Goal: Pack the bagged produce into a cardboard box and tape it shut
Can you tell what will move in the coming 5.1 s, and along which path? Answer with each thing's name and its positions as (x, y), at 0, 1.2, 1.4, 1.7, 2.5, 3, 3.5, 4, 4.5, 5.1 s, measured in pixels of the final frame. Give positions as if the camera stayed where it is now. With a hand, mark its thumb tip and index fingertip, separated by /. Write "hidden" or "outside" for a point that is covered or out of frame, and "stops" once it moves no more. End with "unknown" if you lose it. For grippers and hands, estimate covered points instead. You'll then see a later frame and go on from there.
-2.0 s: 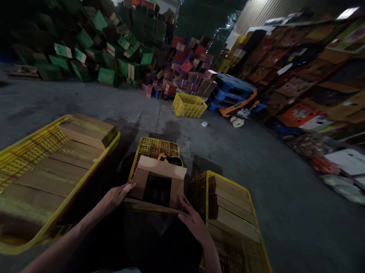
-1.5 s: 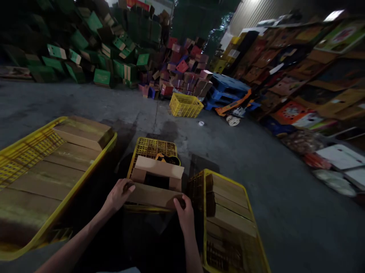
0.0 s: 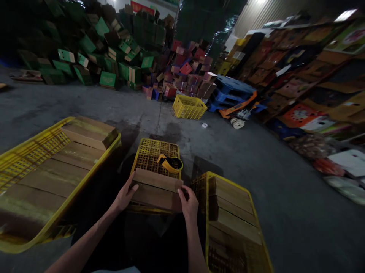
brown cardboard box: (157, 191) (156, 193) (156, 193) (156, 193) (155, 190) (157, 190) (156, 189) (153, 190) (133, 185) (132, 187)
yellow tape dispenser: (170, 163) (170, 163) (170, 163) (170, 163) (170, 163) (168, 161) (167, 156) (156, 179) (154, 179) (150, 179)

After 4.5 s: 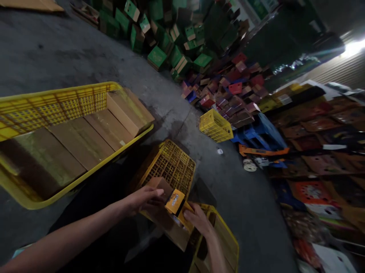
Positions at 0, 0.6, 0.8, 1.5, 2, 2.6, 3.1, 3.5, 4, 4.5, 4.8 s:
brown cardboard box: (167, 215) (164, 217) (164, 217) (164, 217) (164, 217) (164, 217) (164, 207) (172, 216) (175, 220) stops
yellow tape dispenser: (180, 209) (177, 208) (176, 208) (173, 208) (174, 208) (171, 203) (187, 220) (197, 219) (206, 218) (207, 224) (209, 222)
left hand: (165, 189)/(165, 195) (169, 193)/(164, 193) (168, 193)/(163, 193) (164, 189)/(159, 190) (156, 182)/(151, 183) (152, 179)/(147, 181) (165, 174)/(165, 175) (160, 196)/(161, 178) (158, 196)/(161, 181) stops
right hand: (184, 211)/(177, 208) (180, 212)/(174, 206) (179, 212)/(173, 206) (175, 211)/(174, 213) (177, 212)/(176, 217) (171, 201)/(172, 211) (195, 221)/(189, 222) unknown

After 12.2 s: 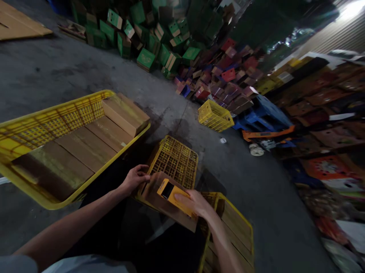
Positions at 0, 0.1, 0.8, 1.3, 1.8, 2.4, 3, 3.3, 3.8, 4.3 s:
yellow tape dispenser: (175, 197) (174, 196) (172, 194) (173, 194) (174, 194) (174, 194) (181, 200) (181, 201) (183, 205) (192, 210)
left hand: (152, 177)/(149, 167) (151, 176)/(147, 167) (150, 176)/(145, 167) (153, 181)/(146, 170) (154, 189)/(158, 176) (158, 207)/(160, 178) (159, 204)/(162, 178) (160, 206)/(166, 183) (158, 212)/(167, 187) (161, 218)/(170, 190)
right hand: (177, 196)/(182, 203) (176, 195)/(182, 202) (174, 191)/(182, 199) (174, 189)/(181, 199) (174, 189)/(180, 198) (174, 191)/(180, 198) (180, 197)/(185, 203) (181, 198)/(188, 206) (184, 204)/(192, 210) (190, 207)/(196, 214)

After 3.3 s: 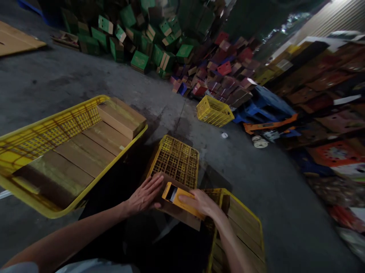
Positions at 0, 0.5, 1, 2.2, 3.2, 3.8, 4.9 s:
brown cardboard box: (173, 201) (175, 201) (175, 202) (179, 205) (178, 207) (178, 206) (182, 207)
yellow tape dispenser: (182, 200) (185, 204) (194, 208) (200, 212) (205, 221) (206, 220) (210, 225)
left hand: (161, 207)/(165, 183) (160, 213)/(167, 187) (164, 219)/(171, 190) (168, 213)/(177, 193) (172, 223)/(183, 198) (171, 212)/(182, 198) (169, 187)/(164, 173)
right hand: (182, 197)/(190, 204) (185, 202)/(194, 208) (191, 205)/(199, 212) (196, 208)/(200, 214) (201, 218)/(206, 225) (202, 215)/(206, 225) (207, 224)/(212, 227)

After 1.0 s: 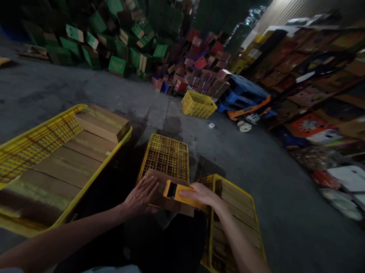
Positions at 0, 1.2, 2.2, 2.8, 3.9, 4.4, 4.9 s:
brown cardboard box: (167, 193) (170, 195) (170, 198) (171, 197) (174, 197) (167, 196) (159, 194)
yellow tape dispenser: (184, 195) (190, 197) (196, 205) (197, 204) (202, 208) (208, 209) (190, 205)
left hand: (158, 212)/(161, 183) (162, 206)/(167, 185) (167, 215)/(174, 189) (165, 205)/(174, 189) (160, 181)/(154, 169) unknown
right hand: (181, 192)/(190, 198) (186, 194)/(191, 200) (191, 202)/(198, 208) (192, 199)/(198, 208) (199, 207)/(205, 209) (204, 203)/(205, 205) (187, 198)/(188, 196)

